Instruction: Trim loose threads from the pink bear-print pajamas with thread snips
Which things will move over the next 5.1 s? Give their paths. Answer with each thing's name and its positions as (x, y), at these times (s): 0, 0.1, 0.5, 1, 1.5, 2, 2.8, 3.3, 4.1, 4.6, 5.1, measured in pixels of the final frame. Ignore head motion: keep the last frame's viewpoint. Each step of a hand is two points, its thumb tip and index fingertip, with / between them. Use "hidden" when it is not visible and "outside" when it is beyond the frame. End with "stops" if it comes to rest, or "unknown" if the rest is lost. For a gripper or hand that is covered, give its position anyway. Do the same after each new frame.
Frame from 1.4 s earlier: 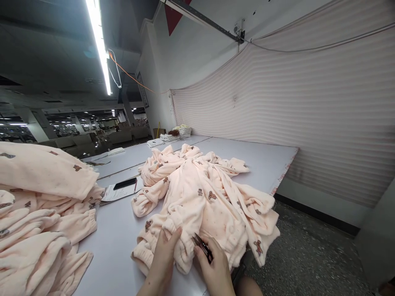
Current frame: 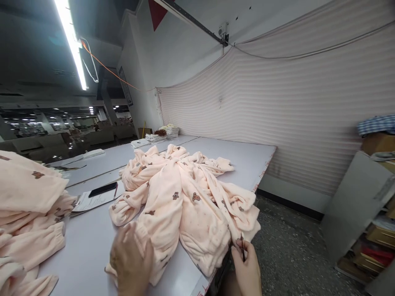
black thread snips: (242, 249) (239, 242) (224, 243) (206, 249) (196, 252) (202, 247) (199, 248) (197, 244) (194, 251) (197, 248) (195, 244)
pink bear-print pajama pants: (201, 220) (201, 220) (203, 205) (188, 205) (183, 205) (182, 204) (181, 209) (181, 208) (181, 207) (181, 206) (174, 211)
left hand: (158, 238)/(148, 226) (185, 253)/(190, 244) (203, 243)/(205, 231) (178, 245)/(177, 231) (177, 248)/(176, 227) (177, 248)/(177, 237) (179, 249)/(189, 237) (188, 252)/(193, 235) (178, 246)/(190, 237) (172, 244)/(176, 238) (168, 230)/(161, 219)
right hand: (228, 242)/(231, 239) (230, 238)/(231, 235) (216, 241)/(217, 231) (200, 255)/(197, 242) (193, 254)/(187, 242) (198, 251)/(192, 243) (196, 250)/(193, 241) (191, 242)/(188, 241) (193, 253)/(190, 241) (193, 248)/(188, 241) (192, 249)/(189, 244)

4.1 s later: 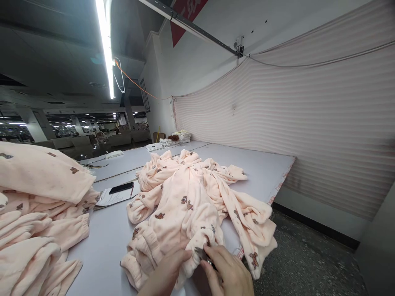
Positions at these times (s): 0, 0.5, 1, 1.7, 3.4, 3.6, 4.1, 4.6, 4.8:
black thread snips: (207, 258) (210, 256) (207, 251) (227, 230) (229, 243) (195, 262) (177, 267) (187, 270) (184, 273)
pink bear-print pajama pants: (162, 215) (162, 215) (162, 215) (144, 237) (122, 255) stops
pink bear-print pajama pants: (197, 211) (196, 211) (188, 215) (151, 213) (139, 223) stops
pink bear-print pajama pants: hidden hidden hidden (189, 218) (174, 229) (173, 229) (173, 226) (177, 225) (178, 224)
pink bear-print pajama pants: hidden hidden hidden (211, 207) (216, 222) stops
left hand: (192, 251)/(203, 243) (186, 248)/(189, 242) (181, 233)/(175, 222) (122, 230)/(113, 215) (152, 276)/(151, 259) (149, 271)/(154, 258) (157, 273)/(163, 260) (164, 274)/(169, 264) (168, 278)/(171, 269)
right hand: (206, 260)/(202, 248) (207, 254)/(201, 247) (204, 256)/(201, 251) (222, 229)/(225, 232) (216, 241)/(220, 233) (189, 260)/(190, 251) (172, 269)/(167, 261) (180, 271)/(174, 264) (180, 273)/(175, 264)

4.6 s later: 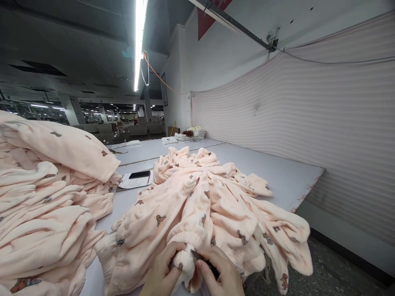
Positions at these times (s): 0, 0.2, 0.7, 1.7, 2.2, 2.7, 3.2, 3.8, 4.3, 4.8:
black thread snips: (206, 263) (203, 264) (207, 264) (212, 267) (214, 272) (210, 266) (215, 259) (218, 248) (223, 247) (214, 251)
left hand: (184, 262)/(188, 253) (188, 266)/(190, 258) (192, 259)/(189, 248) (192, 261)/(190, 239) (189, 245)/(200, 243) (189, 239)/(199, 237) (191, 247)/(199, 239) (198, 275)/(204, 249) (178, 248)/(181, 249) (183, 251)/(190, 252)
right hand: (199, 262)/(193, 254) (200, 264)/(194, 254) (203, 267)/(199, 253) (204, 264)/(206, 253) (203, 268)/(203, 256) (206, 262)/(202, 253) (210, 258)/(206, 249) (209, 252)/(209, 234) (215, 245)/(216, 256) (206, 248)/(208, 258)

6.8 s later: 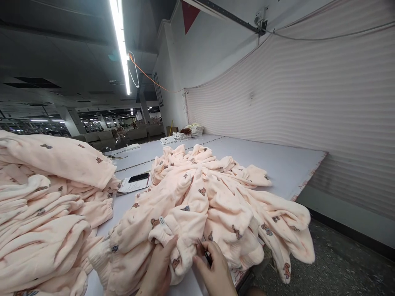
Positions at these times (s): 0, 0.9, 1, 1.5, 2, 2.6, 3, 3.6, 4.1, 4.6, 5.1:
black thread snips: (206, 254) (256, 254) (245, 256) (222, 268) (239, 270) (224, 270) (233, 262) (212, 271) (213, 271) (238, 246) (218, 250)
pink bear-print pajama pants: (186, 220) (180, 231) stops
pink bear-print pajama pants: (228, 221) (228, 216) (225, 214) (214, 215) (212, 218) (211, 221) (210, 221) (208, 220) (208, 219) (206, 219) (203, 219)
left hand: (180, 233)/(173, 220) (229, 279)/(231, 253) (227, 261)/(228, 237) (196, 244)/(196, 225) (202, 263)/(210, 253) (200, 258)/(208, 254) (204, 262)/(213, 262) (192, 260)/(194, 254) (198, 264)/(198, 257) unknown
right hand: (195, 256)/(194, 250) (243, 249)/(243, 246) (235, 255)/(232, 251) (214, 264)/(214, 250) (230, 260)/(227, 255) (223, 273)/(217, 258) (225, 262)/(225, 242) (211, 275)/(206, 255) (214, 274)/(206, 257) (230, 245)/(228, 240) (210, 248)/(212, 238)

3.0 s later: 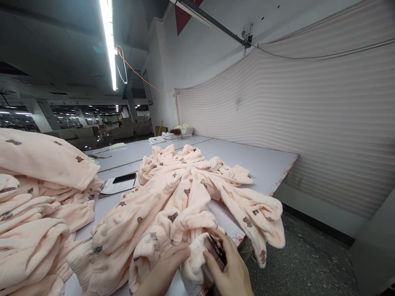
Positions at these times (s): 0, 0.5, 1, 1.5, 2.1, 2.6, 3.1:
black thread snips: (217, 249) (197, 259) (199, 258) (221, 235) (204, 241) (202, 244) (206, 245)
left hand: (191, 252)/(199, 251) (180, 251)/(181, 246) (185, 255)/(185, 248) unknown
right hand: (210, 250)/(210, 232) (197, 262)/(192, 245) (200, 261)/(193, 247) (214, 235)/(213, 231) (196, 240)/(198, 231) (200, 241)/(196, 235) (195, 244)/(197, 237)

